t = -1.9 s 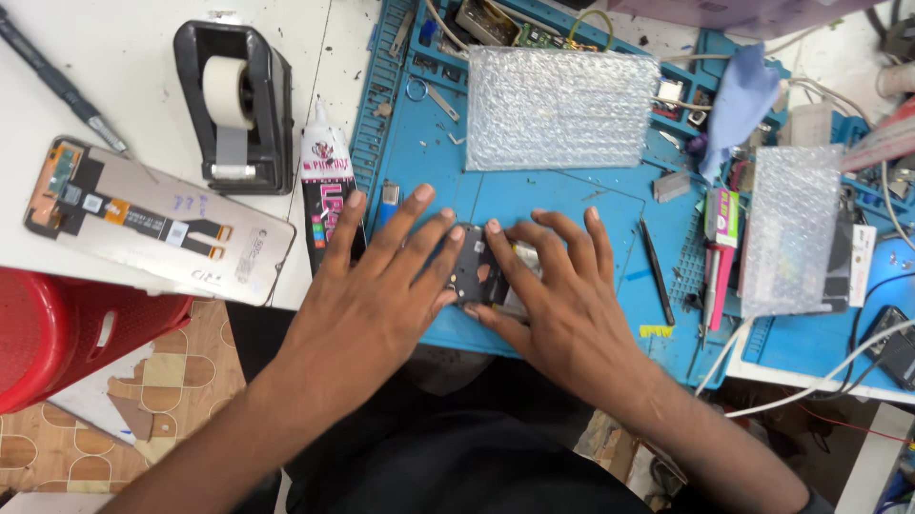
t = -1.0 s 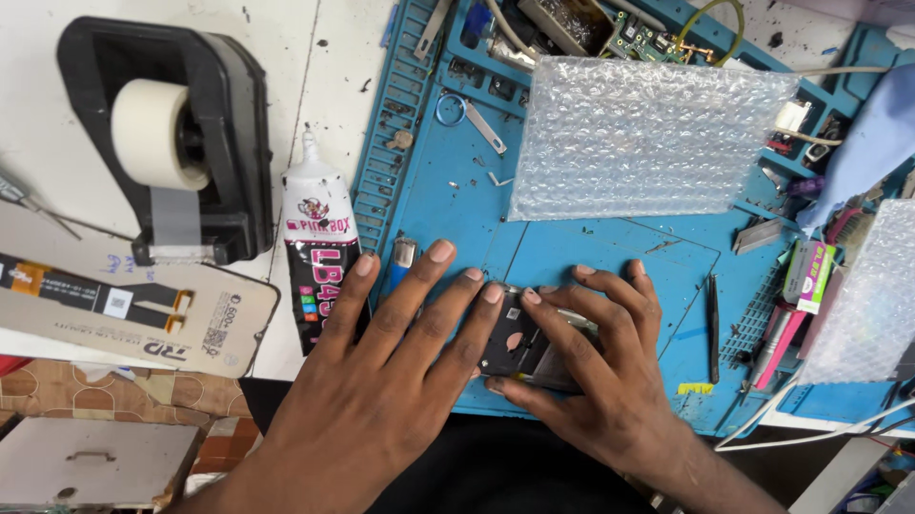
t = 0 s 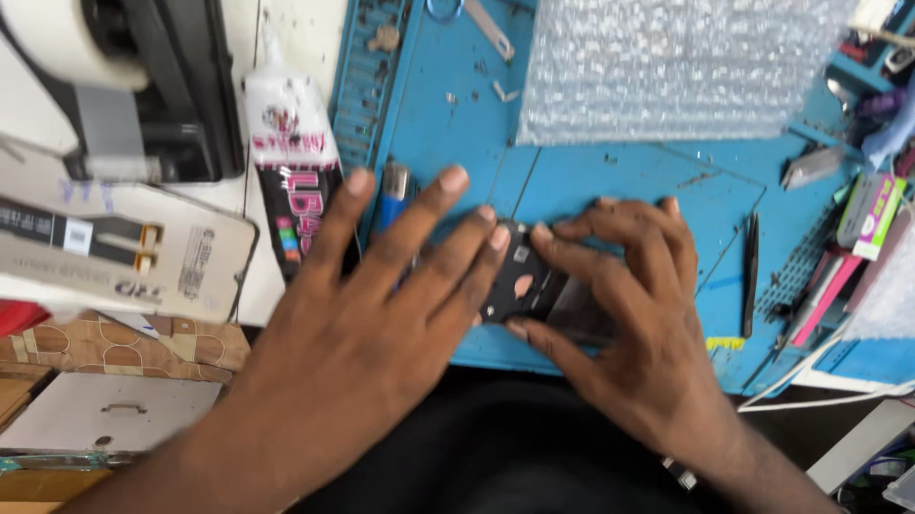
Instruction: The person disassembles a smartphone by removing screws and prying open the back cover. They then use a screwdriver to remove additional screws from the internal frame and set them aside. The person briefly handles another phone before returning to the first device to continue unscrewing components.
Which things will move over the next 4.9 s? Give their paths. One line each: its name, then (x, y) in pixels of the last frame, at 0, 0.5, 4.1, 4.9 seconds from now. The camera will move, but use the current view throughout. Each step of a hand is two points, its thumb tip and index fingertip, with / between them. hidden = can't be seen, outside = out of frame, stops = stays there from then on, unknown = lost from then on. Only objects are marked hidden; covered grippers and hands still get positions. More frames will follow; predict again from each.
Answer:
opened smartphone with exposed battery: (555, 288) (552, 287) (578, 293) (578, 293)
left hand: (441, 326)/(486, 245) (500, 323)/(492, 224) (499, 224)/(513, 141) (546, 327)/(535, 235)
right hand: (525, 338)/(541, 245) (518, 311)/(554, 236) outside unknown

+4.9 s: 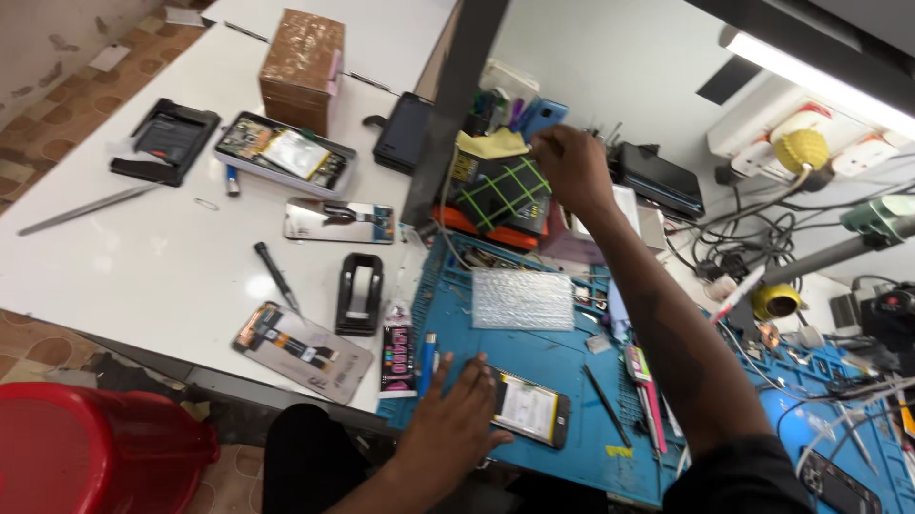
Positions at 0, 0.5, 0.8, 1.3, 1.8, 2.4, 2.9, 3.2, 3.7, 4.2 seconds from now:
black and orange screwdriver: hidden hidden hidden (830, 485) (788, 442) (856, 465) (577, 353) (559, 344) (560, 352) (618, 346)
left hand: (509, 443)/(490, 380) (516, 433)/(493, 365) (502, 430)/(489, 372) (492, 430)/(481, 373) (440, 435)/(444, 367) (479, 424)/(475, 377) (535, 388)/(536, 347) (541, 354)/(541, 340) (524, 354)/(524, 349) (516, 359)/(518, 339)
right hand: (523, 132)/(520, 123) (499, 45)/(513, 56) (638, 279)/(620, 290) (807, 463)/(809, 457) (767, 428)/(771, 428) (838, 438)/(824, 426) (584, 346)/(573, 355) (563, 336)/(553, 346) (562, 341)/(551, 349) (617, 339)/(601, 351)

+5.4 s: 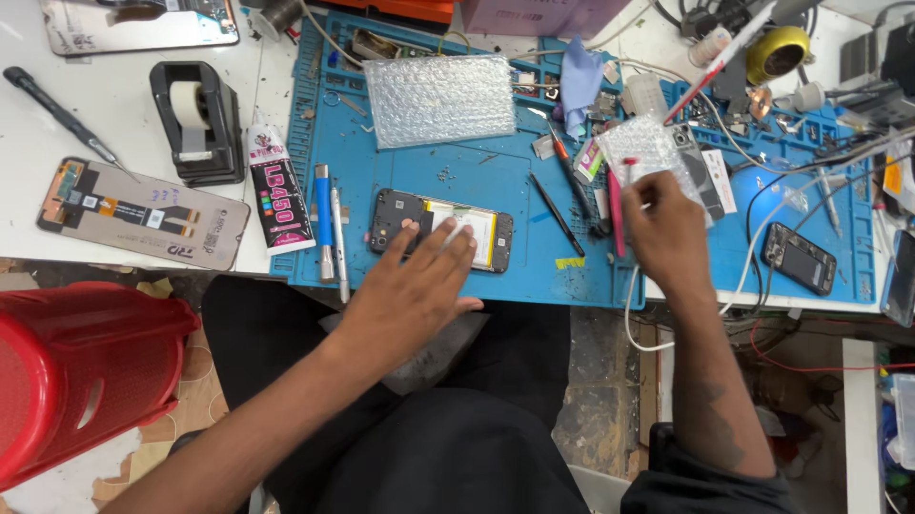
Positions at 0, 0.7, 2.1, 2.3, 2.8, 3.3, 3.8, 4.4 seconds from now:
silver screwdriver with red cap: (631, 183) (532, 174) (510, 203) (510, 204) (514, 202) (513, 201) (465, 217) (465, 193)
small bubble wrap pouch: (652, 163) (652, 183) stops
left hand: (477, 308)/(466, 244) (445, 300)/(418, 232) (443, 287)/(407, 232) (444, 287)/(406, 236) (446, 282)/(407, 222) (445, 284)/(406, 231) (441, 278)/(401, 226) (433, 270)/(401, 219)
right hand: (626, 189)/(638, 191) (511, 183)/(539, 121) (474, 200)/(511, 147) (477, 199)/(515, 146) (481, 197)/(521, 144) (477, 197)/(516, 148) (438, 213)/(444, 177) (430, 186)/(456, 155)

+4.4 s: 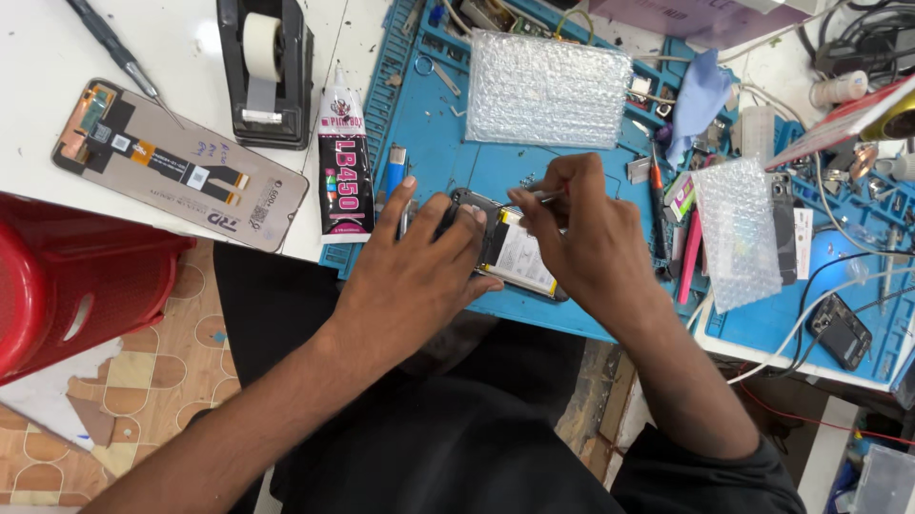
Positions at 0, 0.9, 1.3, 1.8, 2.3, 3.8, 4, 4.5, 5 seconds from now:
silver screwdriver with red cap: (535, 197) (606, 183) (613, 185) (584, 207) (561, 216) (568, 237) (567, 238) (578, 232) (563, 238)
left hand: (494, 288)/(470, 223) (489, 289)/(468, 223) (491, 291)/(472, 216) (474, 269)/(470, 224) (457, 262)/(469, 225) (477, 270)/(478, 251) (477, 272)/(476, 253) (471, 264)/(474, 236) (464, 250)/(461, 232)
right hand: (515, 196)/(554, 170) (577, 185)/(635, 136) (587, 186)/(655, 145) (558, 213)/(623, 164) (534, 224)/(590, 174) (543, 246)/(607, 193) (541, 246)/(604, 195) (548, 238)/(618, 190) (532, 246)/(598, 205)

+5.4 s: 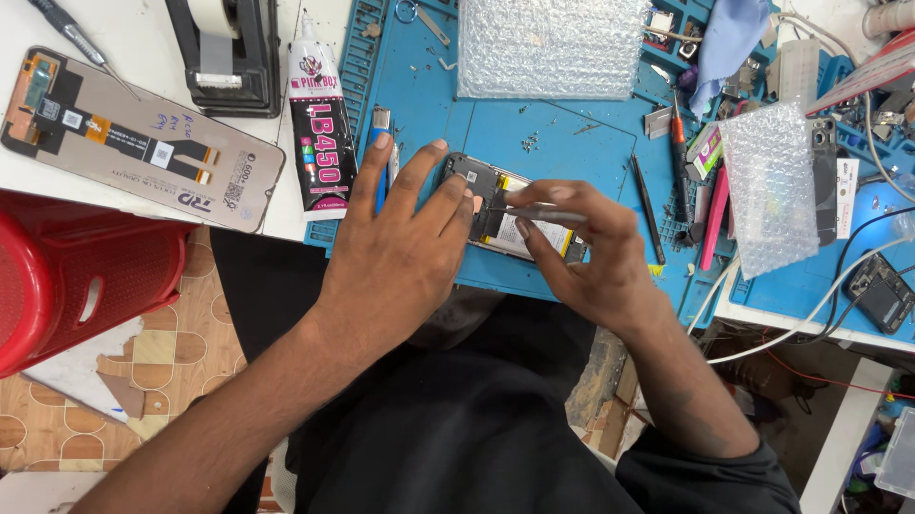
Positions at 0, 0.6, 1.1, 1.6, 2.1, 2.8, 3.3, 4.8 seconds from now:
silver screwdriver with red cap: (546, 213) (526, 193) (532, 189) (525, 189) (622, 146) (583, 137) (551, 135) (489, 146)
left hand: (457, 224)/(462, 196) (437, 240)/(451, 207) (444, 232)/(461, 191) (441, 238)/(461, 195) (442, 235)/(460, 195) (445, 232)/(465, 197) (442, 233)/(458, 203) (449, 240)/(460, 199)
right hand: (521, 230)/(558, 190) (499, 186)/(533, 156) (499, 211)/(539, 171) (512, 204)/(535, 168) (590, 152)/(659, 92) (548, 148)/(625, 85) (518, 147)/(585, 84) (483, 169)/(509, 126)

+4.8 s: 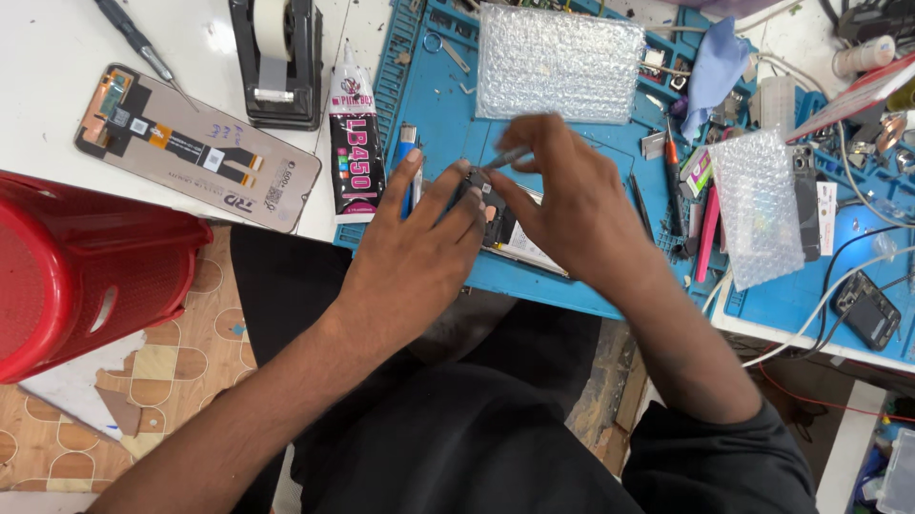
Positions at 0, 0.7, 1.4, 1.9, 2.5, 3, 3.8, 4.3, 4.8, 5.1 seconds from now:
silver screwdriver with red cap: (505, 160) (507, 153) (541, 141) (623, 147) (628, 147) (564, 202) (563, 206) (569, 214) stops
left hand: (464, 246)/(476, 208) (459, 239)/(477, 200) (457, 247)/(477, 203) (460, 253)/(487, 212) (455, 238)/(479, 198) (449, 239)/(469, 225) (455, 242)/(469, 226) (493, 267)/(486, 252) (487, 265)/(477, 252) (485, 265)/(473, 253)
right hand: (498, 182)/(523, 142) (479, 160)/(511, 123) (521, 157)/(558, 108) (595, 150)/(657, 109) (601, 150)/(673, 104) (539, 214)/(587, 162) (539, 214)/(589, 163) (546, 223)/(599, 168) (539, 228)/(595, 175) (534, 231)/(592, 179)

